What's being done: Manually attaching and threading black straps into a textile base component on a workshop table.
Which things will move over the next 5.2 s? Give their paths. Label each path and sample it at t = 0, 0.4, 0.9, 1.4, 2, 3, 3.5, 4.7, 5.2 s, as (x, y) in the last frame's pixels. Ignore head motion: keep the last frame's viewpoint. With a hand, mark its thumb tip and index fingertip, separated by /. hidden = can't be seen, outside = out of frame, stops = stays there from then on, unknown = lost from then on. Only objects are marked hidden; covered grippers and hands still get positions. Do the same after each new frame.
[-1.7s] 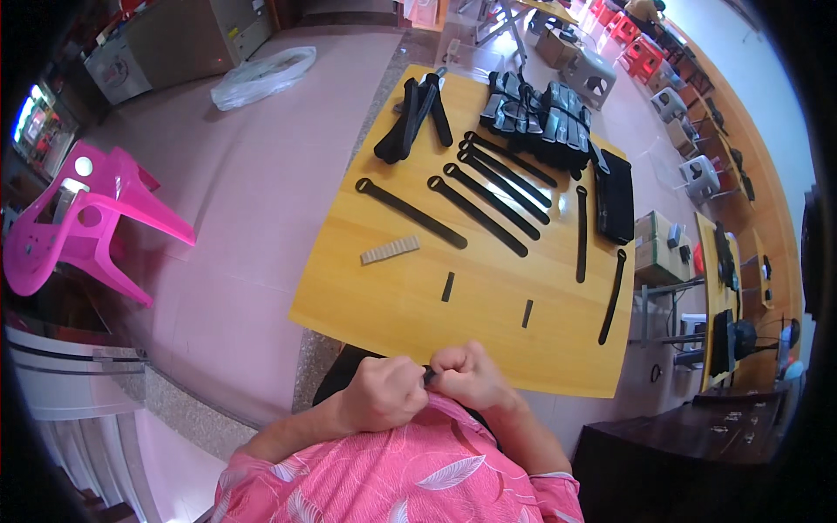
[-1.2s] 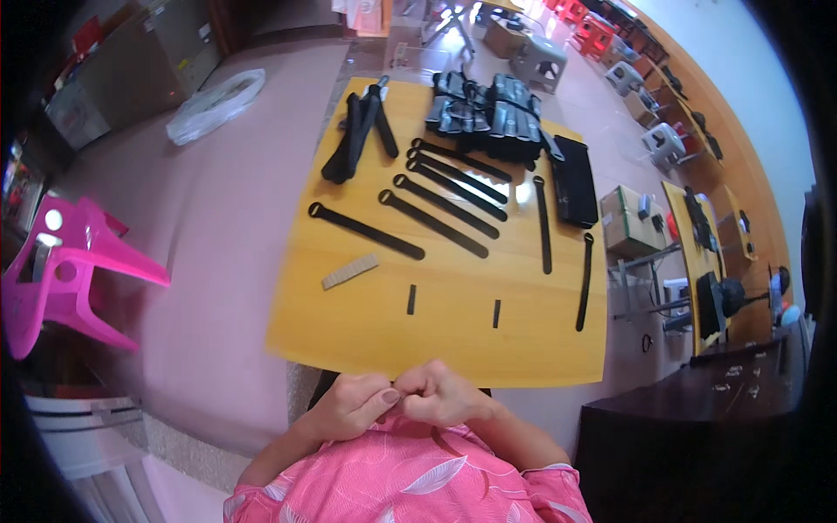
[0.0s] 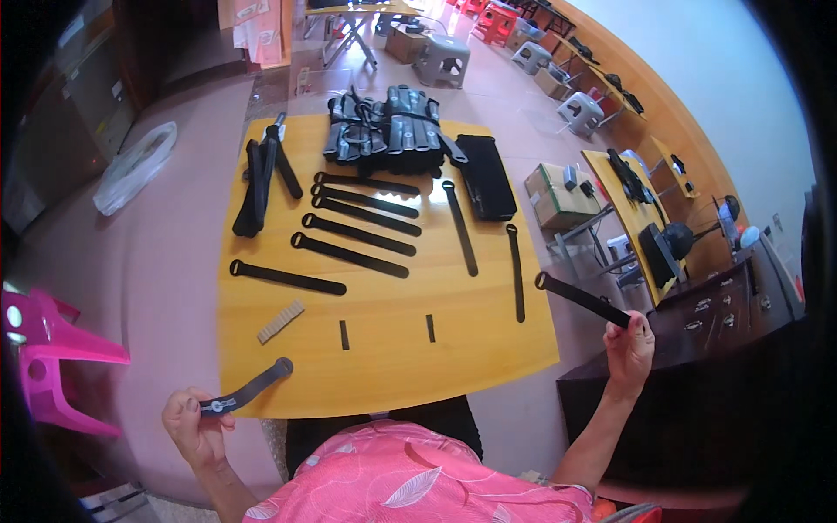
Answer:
black hook-and-loop strap: (249, 391) (287, 398) (293, 397) (377, 403) (410, 355) (396, 328) (395, 314) (395, 319) (389, 317)
black hook-and-loop strap: (585, 299) (572, 276) (533, 295) (538, 306) stops
left hand: (187, 398)/(200, 406) (219, 398)/(232, 403) (224, 403)/(239, 405) (360, 430)/(363, 427) (357, 368)/(365, 365) (334, 332)/(337, 324) (332, 323)/(332, 319) (335, 326)/(329, 322) (330, 346)/(338, 321)
right hand: (643, 320)/(631, 315) (586, 300)/(586, 296) (541, 331)/(547, 331) (382, 402)/(374, 378) (425, 355)/(419, 339) (462, 320)/(458, 317) (456, 306)/(454, 300) (454, 310)/(453, 303) (454, 317)/(448, 306)

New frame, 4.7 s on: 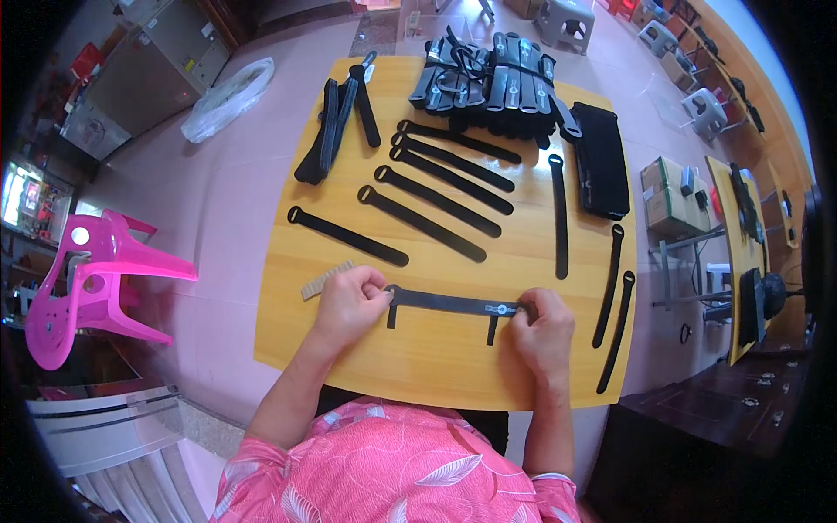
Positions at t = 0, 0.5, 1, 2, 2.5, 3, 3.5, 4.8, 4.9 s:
black hook-and-loop strap: (348, 235) (348, 235) (348, 235) (355, 246) (429, 346) (453, 319) stops
left hand: (387, 296)/(383, 289) (375, 318)/(390, 292) (344, 286)/(348, 263) (296, 317)/(287, 311) (355, 339)/(356, 334) (379, 313)/(382, 307) (386, 307)/(385, 301) (382, 304)/(379, 303) (381, 304)/(378, 303)
right hand: (525, 311)/(527, 303) (522, 320)/(518, 307) (503, 322)/(500, 305) (345, 299)/(344, 288) (504, 355)/(498, 352) (532, 324)/(531, 326) (535, 323)/(537, 331) (529, 319)/(531, 325) (529, 319)/(530, 325)

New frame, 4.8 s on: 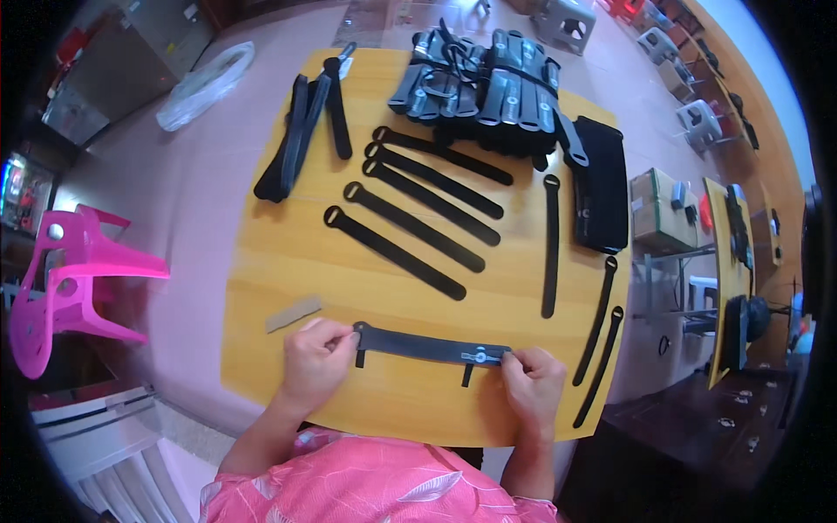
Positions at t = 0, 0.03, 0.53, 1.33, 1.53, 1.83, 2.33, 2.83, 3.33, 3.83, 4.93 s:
black hook-and-loop strap: (602, 367) (602, 367) (602, 367) (602, 367) (602, 367) (602, 367) (609, 352) (620, 375) (388, 408) (424, 392) (434, 353)
left hand: (354, 338)/(351, 336) (354, 337)/(351, 336) (355, 337)/(352, 335) (348, 350)/(340, 335) (373, 368)/(370, 339) (370, 370)/(363, 328) (370, 370)/(363, 326) (321, 343)/(310, 311) (333, 396)/(355, 389) (344, 379)/(351, 373) (361, 342)/(358, 341)
right hand: (512, 359)/(514, 363) (511, 359)/(513, 363) (511, 358)/(514, 366) (518, 363)/(525, 354) (408, 377)/(417, 345) (440, 393)/(474, 349) (589, 378)/(613, 362) (627, 379)/(628, 374) (426, 437)/(424, 433) (493, 415)/(491, 406) (516, 363)/(513, 366)

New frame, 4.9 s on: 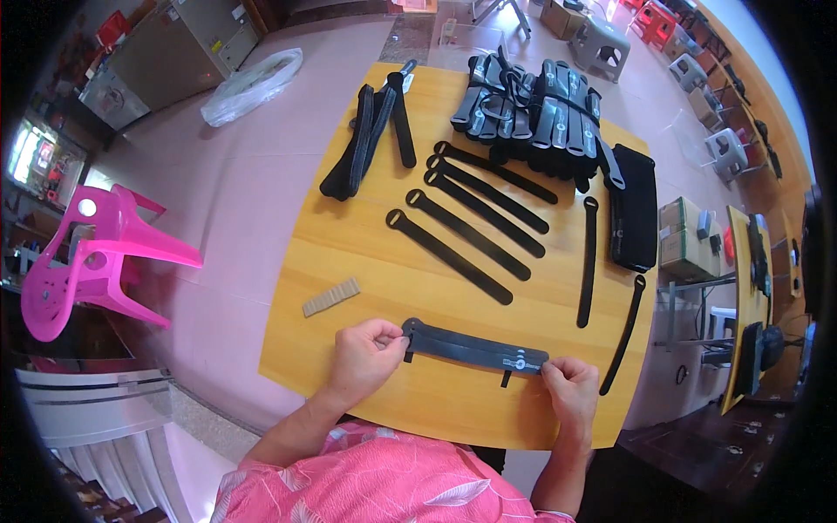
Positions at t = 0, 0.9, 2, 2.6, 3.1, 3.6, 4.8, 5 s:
black hook-and-loop strap: (626, 336) (626, 336) (626, 336) (626, 336) (626, 336) (628, 331) (435, 400) (460, 386)
left hand: (406, 340)/(402, 338) (401, 338)/(397, 337) (400, 337)/(396, 340) (393, 342)/(386, 331) (432, 380)/(435, 338) (426, 383)/(425, 335) (372, 371)/(380, 364) (389, 368)/(393, 360)
right hand: (547, 368)/(544, 372) (543, 367)/(543, 370) (540, 368)/(540, 371) (542, 366)/(556, 359) (457, 387)/(490, 350) (602, 362)/(622, 356) (495, 435)/(490, 432) (532, 407)/(530, 405)

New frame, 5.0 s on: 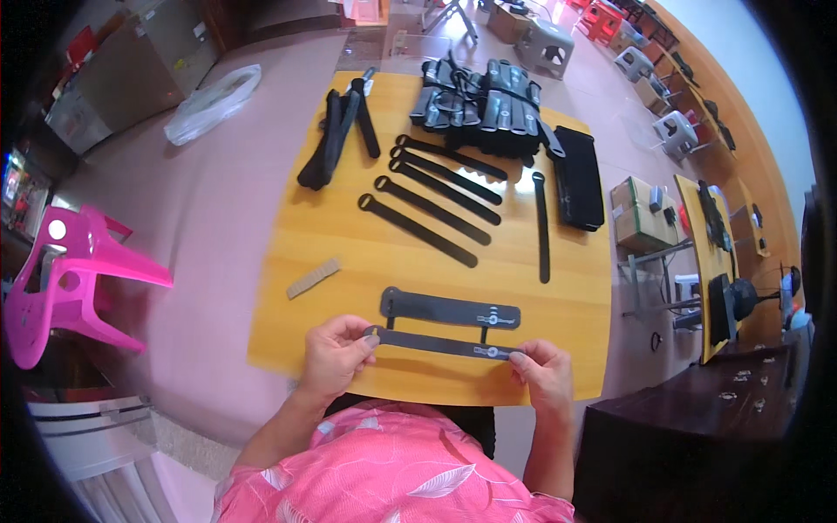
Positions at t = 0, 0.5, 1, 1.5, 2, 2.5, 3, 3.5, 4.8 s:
black hook-and-loop strap: (442, 345) (445, 326) (447, 324) (447, 324) (447, 324) (447, 324) (457, 325) (447, 347) (165, 340)
left hand: (373, 337)/(375, 330) (373, 320)/(376, 319) (380, 317)/(381, 317) (376, 318)/(375, 319) (378, 318)/(376, 320) (376, 320)/(374, 319) (433, 335)/(451, 314) (442, 342)/(443, 316) (150, 323)/(146, 319)
right hand: (512, 357)/(510, 358) (517, 332)/(513, 339) (520, 328)/(517, 338) (514, 329)/(513, 335) (517, 327)/(515, 335) (516, 330)/(515, 337) (513, 331)/(514, 334) (446, 384)/(450, 386) (432, 306)/(451, 302)

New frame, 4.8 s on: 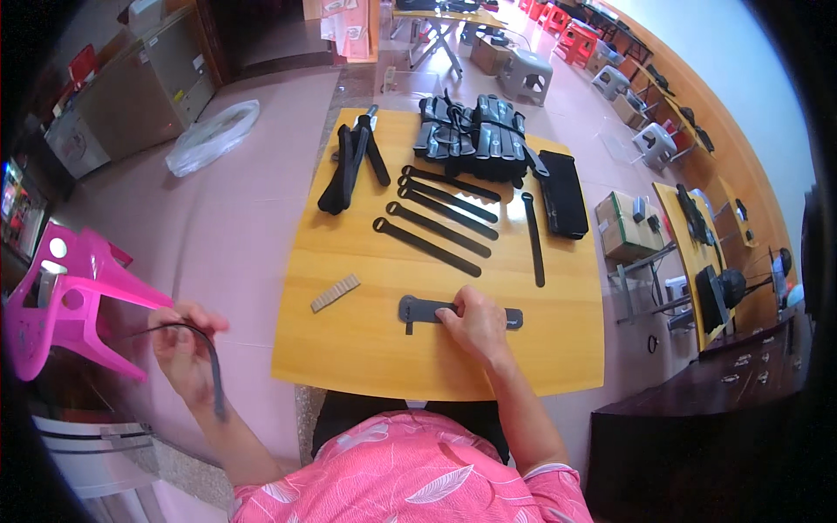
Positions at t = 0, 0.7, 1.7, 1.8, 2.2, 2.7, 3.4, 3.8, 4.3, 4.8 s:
black hook-and-loop strap: (207, 340) (452, 365) (459, 329) stops
left hand: (189, 324)/(185, 320) (396, 377)/(399, 376) (401, 324)/(398, 326) (402, 324)/(399, 325) (399, 325)/(394, 326) (399, 325)/(395, 327) (397, 326)/(392, 327) (398, 323)/(392, 326) (395, 338)/(388, 324) (415, 344)/(408, 314)
right hand: (444, 315)/(460, 310) (504, 365)/(510, 356) (523, 334)/(520, 341) (523, 334)/(520, 341) (518, 334)/(518, 338) (519, 332)/(519, 336) (517, 333)/(519, 334) (516, 329)/(519, 334) (510, 334)/(518, 323) (469, 360)/(500, 323)

